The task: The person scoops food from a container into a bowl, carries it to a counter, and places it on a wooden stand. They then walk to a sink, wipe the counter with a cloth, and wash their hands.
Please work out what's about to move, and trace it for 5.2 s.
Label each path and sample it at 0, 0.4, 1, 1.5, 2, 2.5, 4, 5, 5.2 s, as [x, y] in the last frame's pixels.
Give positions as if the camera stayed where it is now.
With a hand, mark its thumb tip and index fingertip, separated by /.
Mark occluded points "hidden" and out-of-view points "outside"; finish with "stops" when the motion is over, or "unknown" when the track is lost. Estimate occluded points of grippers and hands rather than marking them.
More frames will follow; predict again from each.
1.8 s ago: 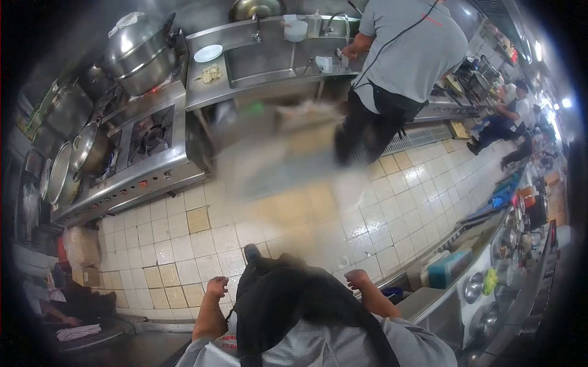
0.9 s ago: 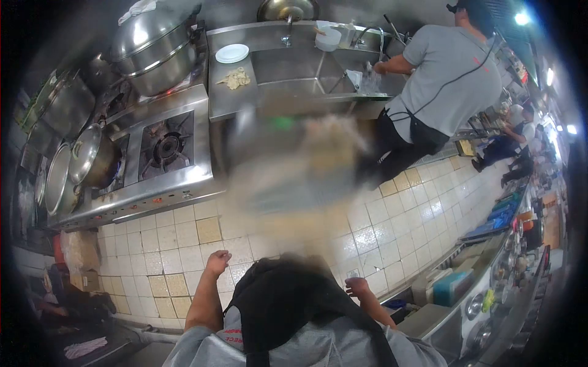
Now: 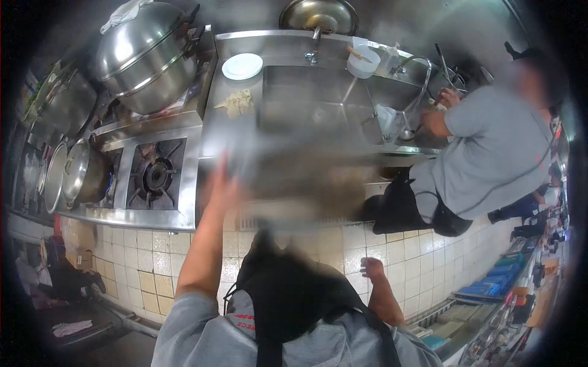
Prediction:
pale yellow cloth: [239, 103] [246, 97] [258, 86] [245, 136] [381, 147] [383, 123] [296, 52] [307, 53] [307, 57]
left hand: [245, 169]/[238, 151] [250, 105]/[244, 90] [253, 96]/[256, 86] [246, 143]/[243, 134] [370, 149]/[372, 140] [376, 110]/[381, 110] [290, 62]/[290, 65] [301, 64]/[300, 62] [301, 60]/[299, 58]
right hand: [363, 259]/[361, 258] [354, 284]/[352, 284] [341, 272]/[339, 273] [370, 249]/[366, 250] [370, 230]/[368, 230] [385, 138]/[384, 133] [301, 50]/[304, 53] [315, 48]/[313, 48] [317, 55]/[312, 60]

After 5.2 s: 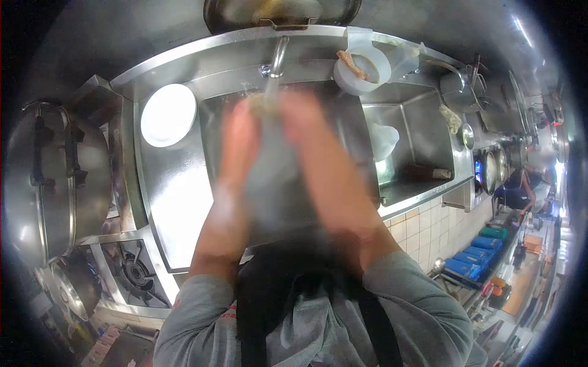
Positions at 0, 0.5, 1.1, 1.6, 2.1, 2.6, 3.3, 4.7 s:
pale yellow cloth: [266, 106] [252, 101] [247, 119] [284, 160] [318, 168] [316, 161] [275, 236] [264, 162]
left hand: [255, 108]/[251, 98] [261, 110]/[255, 104] [260, 60]/[256, 68] [266, 66]/[270, 67] [277, 100]/[263, 90] [306, 149]/[308, 143] [272, 191]/[270, 189] [240, 163]/[246, 147]
right hand: [285, 89]/[276, 94] [252, 127]/[259, 99] [252, 109]/[250, 109] [289, 158]/[286, 150] [322, 166]/[317, 159] [298, 180]/[305, 160] [287, 216]/[290, 199] [350, 214]/[349, 210]

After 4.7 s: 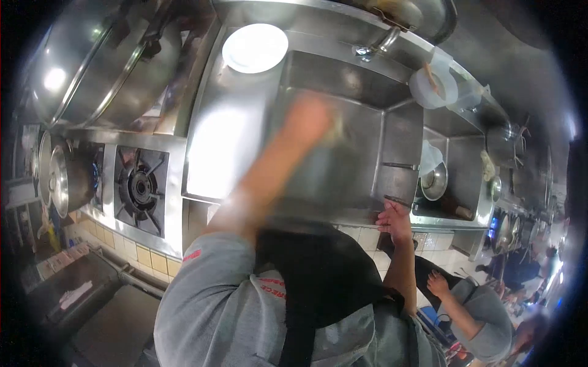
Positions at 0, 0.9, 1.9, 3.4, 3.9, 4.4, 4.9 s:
pale yellow cloth: [331, 125] [308, 200] [207, 165] [208, 179] stops
left hand: [309, 115]/[321, 104] [307, 208]/[314, 201] [235, 194]/[224, 173] [212, 283]/[214, 274] [170, 282]/[170, 280] [203, 308]/[203, 300] [196, 316]/[197, 309]
right hand: [388, 203]/[386, 202] [391, 246]/[387, 242] [343, 275]/[342, 275] [277, 338]/[274, 338] [260, 342]/[259, 342] [269, 353]/[270, 352] [264, 352]/[262, 353]

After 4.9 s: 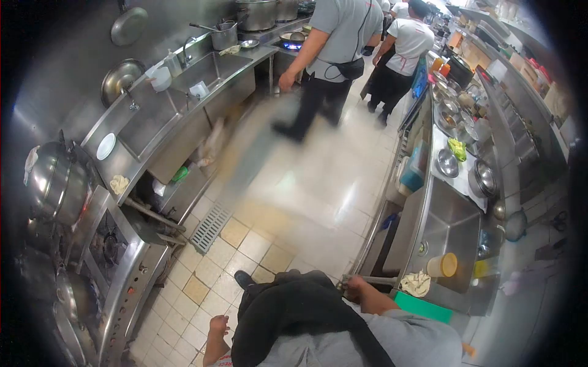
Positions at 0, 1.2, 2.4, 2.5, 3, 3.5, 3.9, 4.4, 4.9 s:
right hand: [341, 281]/[344, 285] [324, 265]/[327, 268] [330, 269]/[331, 271] stops

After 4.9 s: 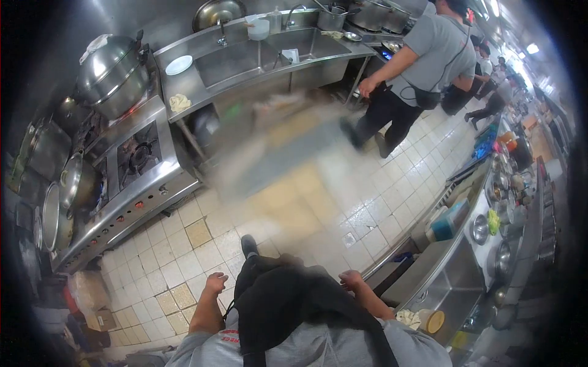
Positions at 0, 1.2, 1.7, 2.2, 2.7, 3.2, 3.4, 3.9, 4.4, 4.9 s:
left hand: [227, 277]/[223, 274] [227, 276]/[223, 274] [228, 274]/[224, 272] [228, 274]/[224, 272] [223, 281]/[219, 280] [198, 292]/[197, 290] [194, 300]/[191, 297] [191, 298]/[189, 294] [192, 296]/[191, 292] [192, 292]/[191, 290]
right hand: [339, 274]/[340, 276] [338, 273]/[339, 275] [338, 273]/[338, 276] [338, 274]/[338, 278] [336, 273]/[337, 275] [307, 281]/[309, 281] [294, 286]/[296, 286] stops

